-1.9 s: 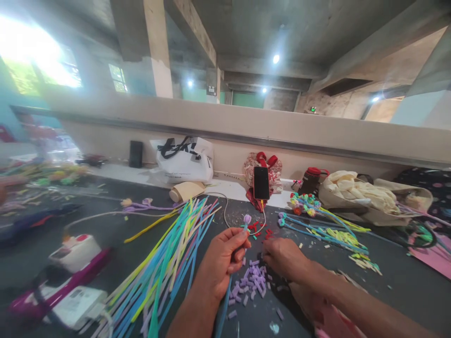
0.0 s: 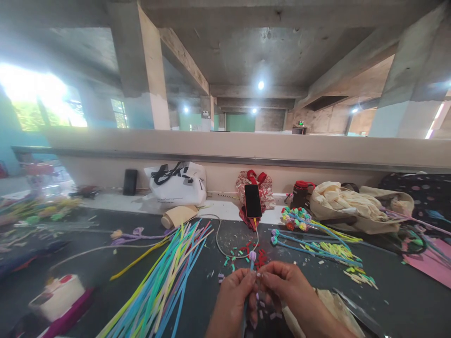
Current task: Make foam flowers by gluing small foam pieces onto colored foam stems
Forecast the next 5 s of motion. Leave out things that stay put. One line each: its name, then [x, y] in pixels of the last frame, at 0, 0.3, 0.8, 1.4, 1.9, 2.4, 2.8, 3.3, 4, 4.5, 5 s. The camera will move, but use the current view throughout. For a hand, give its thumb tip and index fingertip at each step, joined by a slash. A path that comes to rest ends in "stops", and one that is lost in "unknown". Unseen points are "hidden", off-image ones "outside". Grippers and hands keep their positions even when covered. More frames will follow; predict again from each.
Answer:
blue foam stem with purple flower head: [249, 284] [249, 285] [248, 284] [249, 286] [252, 287] [256, 289] [252, 288] [255, 290] stops
small purple foam piece: [259, 274] [260, 274] [270, 269] hidden hidden hidden hidden [264, 279] [270, 286] [270, 280] [270, 275]
left hand: [257, 269]/[259, 289] [255, 268]/[257, 289] [254, 269]/[259, 283] [259, 273]/[260, 285] [258, 270]/[260, 287] [265, 277]/[267, 289] [258, 271]/[261, 292] [266, 277]/[267, 289] [268, 281]/[268, 302] [267, 280]/[265, 298] [266, 278]/[269, 291]
right hand: [259, 273]/[259, 284] [259, 274]/[258, 285] [271, 268]/[271, 271] [271, 284]/[261, 282] [268, 278]/[269, 284] [268, 279]/[269, 292] [265, 283]/[266, 293] [265, 283]/[266, 286] [274, 284]/[271, 291] [269, 289]/[264, 292] [268, 280]/[272, 280]

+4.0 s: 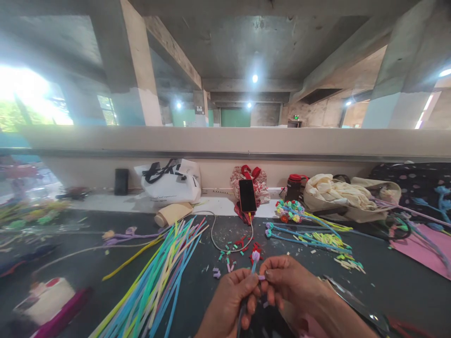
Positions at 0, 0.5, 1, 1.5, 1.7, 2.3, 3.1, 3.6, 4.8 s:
blue foam stem with purple flower head: [249, 284] [249, 283] [249, 280] [247, 280] [248, 282] [247, 283] [242, 278] [247, 282] [251, 284]
small purple foam piece: [261, 277] [261, 271] [262, 266] [258, 269] [257, 272] [258, 274] [260, 267] [269, 262] [264, 271]
left hand: [259, 272]/[259, 292] [258, 272]/[257, 289] [257, 269]/[261, 281] [256, 270]/[258, 288] [258, 272]/[258, 289] [255, 273]/[257, 292] [251, 265]/[256, 281] [253, 275]/[251, 299] [254, 281]/[260, 304]
right hand: [265, 275]/[262, 282] [261, 279]/[256, 283] [260, 272]/[264, 271] [263, 261]/[263, 267] [261, 269]/[261, 270] [262, 275]/[261, 275] [264, 266]/[267, 274] [273, 258]/[275, 265] [268, 269]/[272, 277]

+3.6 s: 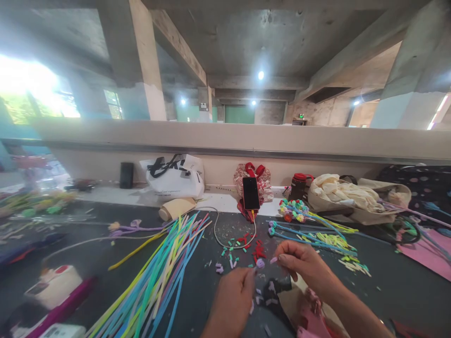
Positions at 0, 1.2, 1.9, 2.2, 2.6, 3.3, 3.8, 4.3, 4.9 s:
small purple foam piece: [273, 260] [268, 269] [266, 273] [269, 271] [264, 276] [267, 272] [263, 275] [263, 274] [265, 269]
left hand: [256, 272]/[255, 296] [258, 278]/[264, 302] [256, 283]/[263, 305] [257, 283]/[266, 299] [257, 282]/[263, 304] [255, 283]/[261, 306] [259, 280]/[261, 307] [260, 279]/[260, 309] [262, 276]/[261, 302]
right hand: [277, 256]/[279, 264] [272, 268]/[276, 276] [271, 273]/[271, 278] [273, 268]/[275, 276] [270, 273]/[270, 280] [272, 269]/[274, 277] [268, 272]/[272, 282] [268, 272]/[272, 281] [272, 268]/[273, 275]

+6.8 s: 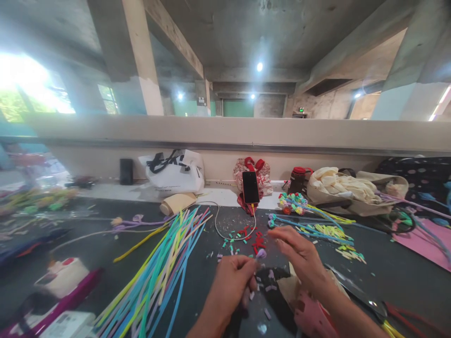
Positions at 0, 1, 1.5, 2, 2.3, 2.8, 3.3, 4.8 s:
blue foam stem with purple flower head: [252, 268] [255, 274] [258, 272] [260, 266] [260, 266] [259, 266] [259, 264] [256, 278]
left hand: [261, 261]/[259, 284] [264, 257]/[264, 275] [264, 257]/[256, 250] [265, 260]/[264, 253] [264, 261]/[263, 254] [261, 263]/[264, 255] [262, 268]/[264, 257] [258, 257]/[260, 257]
right hand: [277, 243]/[267, 239] [264, 259]/[265, 265] [263, 255]/[262, 264] [262, 255]/[261, 263] [262, 251]/[263, 261] [260, 256]/[261, 264] [260, 254]/[264, 265] [257, 262]/[263, 272]

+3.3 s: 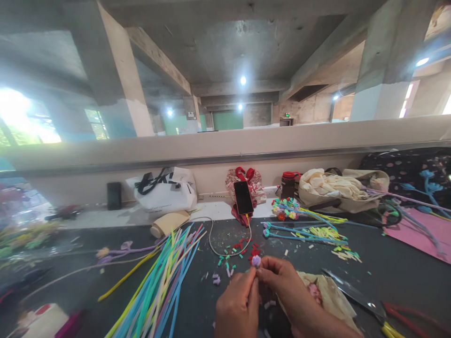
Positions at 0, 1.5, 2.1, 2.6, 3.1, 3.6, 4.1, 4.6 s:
blue foam stem with purple flower head: [254, 281] [251, 297] [254, 291] [250, 288] [244, 281] [230, 288] [234, 297] [230, 296]
left hand: [258, 284]/[259, 271] [252, 273]/[255, 273] [255, 274]/[255, 278] [258, 276]/[255, 291] [247, 272]/[248, 283] [239, 264]/[238, 270] [241, 272]/[246, 277] [244, 269]/[243, 278]
right hand: [253, 270]/[259, 280] [251, 279]/[258, 289] [257, 271]/[258, 277] [255, 277]/[251, 284] [257, 279]/[252, 280] [289, 268]/[284, 270] [313, 317]/outside [352, 302]/[357, 315]

